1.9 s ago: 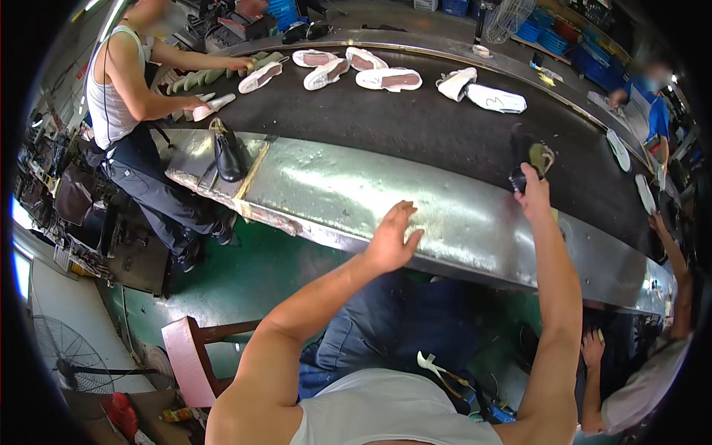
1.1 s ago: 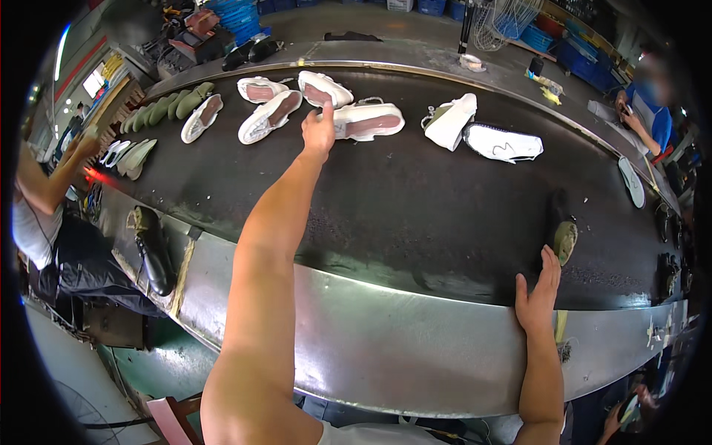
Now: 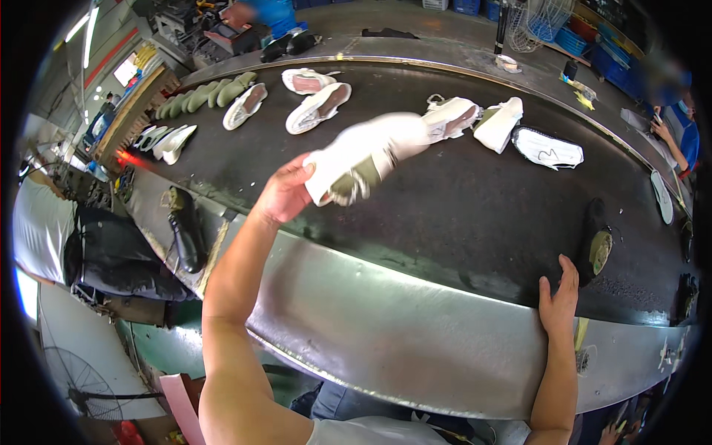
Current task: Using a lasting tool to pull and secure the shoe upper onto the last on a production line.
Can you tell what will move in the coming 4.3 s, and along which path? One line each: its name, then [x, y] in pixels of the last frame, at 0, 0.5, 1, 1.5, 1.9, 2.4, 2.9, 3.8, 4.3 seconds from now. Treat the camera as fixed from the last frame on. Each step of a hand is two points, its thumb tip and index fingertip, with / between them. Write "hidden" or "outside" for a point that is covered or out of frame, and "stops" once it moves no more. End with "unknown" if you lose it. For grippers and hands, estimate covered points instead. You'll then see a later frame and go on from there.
white shoe on a last: [367, 158] [375, 319] stops
white shoe on a last: [318, 108] [318, 108] [312, 119] [278, 354] [385, 443] [377, 438] outside outside outside
left hand: [309, 163]/[328, 154] [342, 154]/[326, 134] [320, 124]/[308, 133] [289, 397]/[295, 356] outside/[371, 428] [396, 424]/[401, 406] [368, 441]/[380, 421] [377, 434]/[390, 420] outside
right hand: [548, 281]/[563, 258] [546, 277]/[561, 255] [544, 277]/[558, 256] [491, 355]/[502, 343] outside outside outside outside outside

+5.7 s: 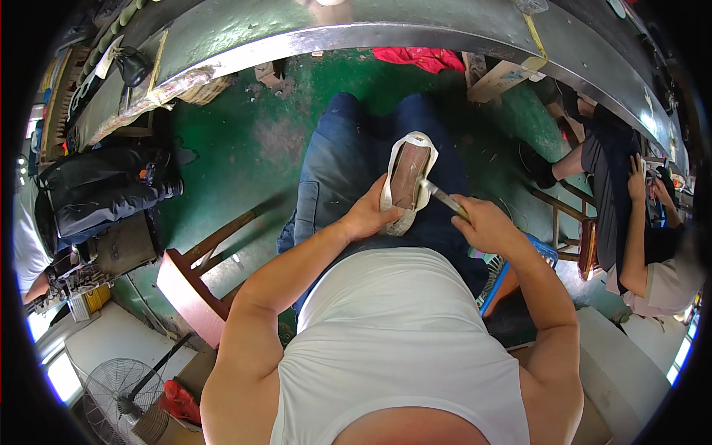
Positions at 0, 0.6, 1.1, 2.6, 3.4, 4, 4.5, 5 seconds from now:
white shoe on a last: [407, 182] [415, 183] [417, 186] [415, 171] [398, 182] [397, 157] [407, 183] [410, 185]
metal lasting pliers: [445, 199] [420, 210] [432, 214] [430, 170] [407, 211] [463, 201] [442, 201] [437, 186]
left hand: [402, 214]/[396, 173] [407, 221]/[404, 173] [392, 219]/[394, 175] [408, 203]/[417, 171] [396, 218]/[382, 175] [411, 147]/[400, 96] [394, 176]/[394, 173] [395, 161]/[394, 156]
right hand: [454, 217]/[455, 196] [445, 225]/[445, 212] [463, 233]/[458, 219] [436, 187]/[446, 187] [414, 218]/[425, 217] [456, 223]/[456, 212] [448, 227]/[451, 221] [448, 208]/[457, 211]

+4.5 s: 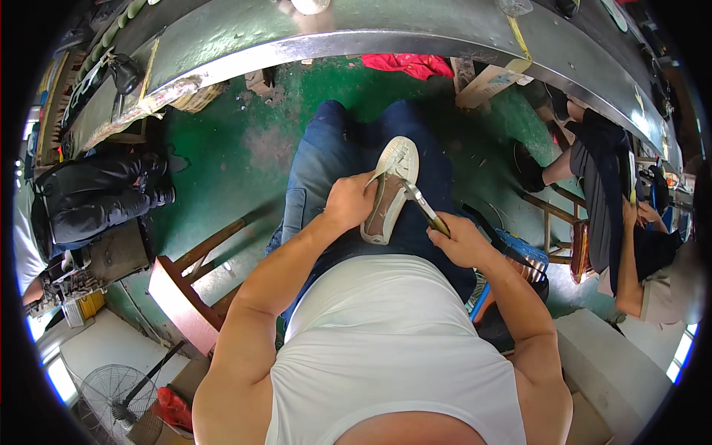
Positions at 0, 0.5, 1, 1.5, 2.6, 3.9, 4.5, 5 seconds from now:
white shoe on a last: [389, 190] [393, 192] [381, 190] [385, 190] [389, 191] [366, 188] outside outside
metal lasting pliers: [425, 207] [419, 192] [400, 192] [431, 194] [420, 217] [437, 203] [427, 184] [428, 179]
left hand: [376, 183]/[376, 180] [376, 168]/[376, 163] [376, 172]/[375, 160] [392, 169]/[384, 165] [399, 184]/[382, 166] [356, 214]/[360, 165] outside outside
right hand: [431, 233]/[434, 227] [431, 214]/[441, 217] [405, 216]/[412, 219] [437, 212]/[432, 215] [439, 232]/[440, 224] [438, 211]/[436, 223] [435, 191]/[429, 207] [436, 186]/[427, 199]

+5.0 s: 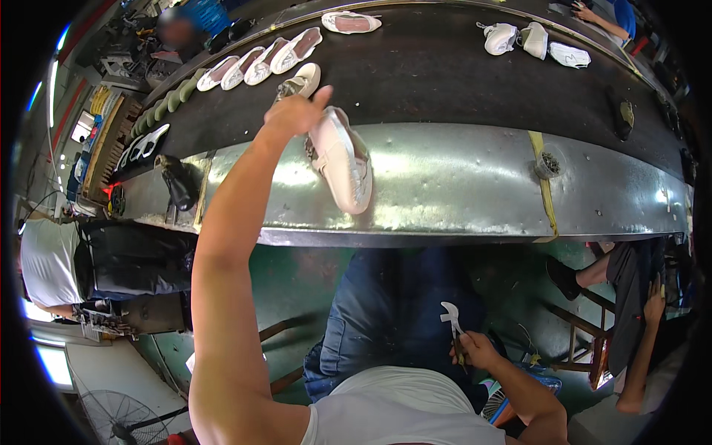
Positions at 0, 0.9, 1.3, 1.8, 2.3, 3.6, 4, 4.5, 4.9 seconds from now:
white shoe on a last: [342, 159] [398, 368] [402, 359] [404, 355] [402, 353] [398, 360] [387, 353] [391, 396] [394, 380]
metal lasting pliers: [455, 328] [433, 333] [430, 320] [431, 335] [429, 331] [423, 340] [436, 387] [463, 341] [424, 335]
left hand: [322, 100]/[304, 107] [400, 348]/[402, 307] [404, 337]/[406, 304] [408, 336]/[404, 295] [399, 339]/[403, 292] [397, 329]/[399, 302] [395, 351]/[373, 305] [404, 384]/[396, 369] [407, 376]/[393, 349]
right hand: [461, 336]/[453, 345] [420, 373]/[438, 345] [429, 345]/[435, 332] [436, 356]/[443, 350] [433, 352]/[438, 347] [433, 357]/[439, 351] [445, 394]/[441, 380] [442, 365]/[447, 349] [412, 354]/[412, 339]

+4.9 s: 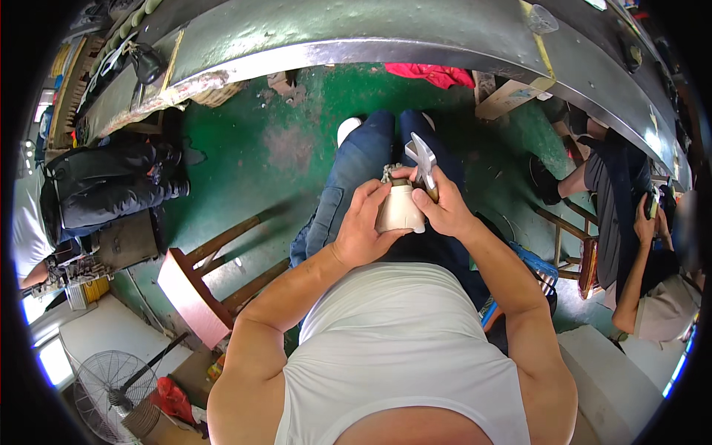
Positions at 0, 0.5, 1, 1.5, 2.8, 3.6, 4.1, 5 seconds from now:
white shoe on a last: [398, 205] [398, 192] [412, 184] [420, 200] [415, 188] [423, 182] [405, 194] [386, 186]
metal lasting pliers: [424, 167] [408, 142] [444, 171] [461, 192] [434, 203] [454, 176] [437, 192] [411, 189]
left hand: [404, 230]/[389, 183] [404, 214]/[381, 168] [402, 180]/[399, 167] [409, 232]/[406, 184] [396, 196]/[392, 176] [411, 211]/[427, 186] [396, 212]/[384, 187] [369, 207]/[369, 176]
right hand: [413, 189]/[410, 175] [404, 165]/[405, 159] [418, 195]/[427, 182] [454, 222]/[454, 207] [452, 213]/[450, 194] [455, 200]/[460, 199] [443, 207]/[455, 208] [414, 212]/[415, 213]

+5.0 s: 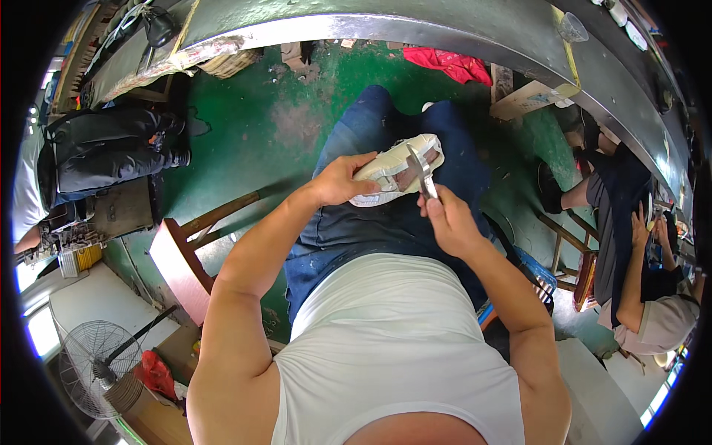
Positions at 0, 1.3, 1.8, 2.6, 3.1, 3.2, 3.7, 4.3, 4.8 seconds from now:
white shoe on a last: [397, 170] [418, 196] [412, 195] [415, 196] [422, 194] [426, 193] [410, 173] outside outside
metal lasting pliers: [424, 176] [449, 208] [433, 211] [446, 176] [433, 198] [432, 222] [498, 139] [521, 20] [525, 20]
left hand: [377, 190]/[380, 158] [404, 170]/[420, 172] [412, 177]/[413, 167] [428, 188]/[418, 176] [415, 222]/[401, 180] [417, 224]/[405, 182] [416, 147]/[423, 147] outside outside
right hand: [426, 200]/[425, 202] [457, 234]/[460, 216] [432, 232]/[436, 226] [452, 200]/[460, 208] [447, 220]/[454, 222] [445, 231]/[454, 231] [507, 167]/[515, 151] [532, 37]/[545, 27] [534, 39]/[546, 26]

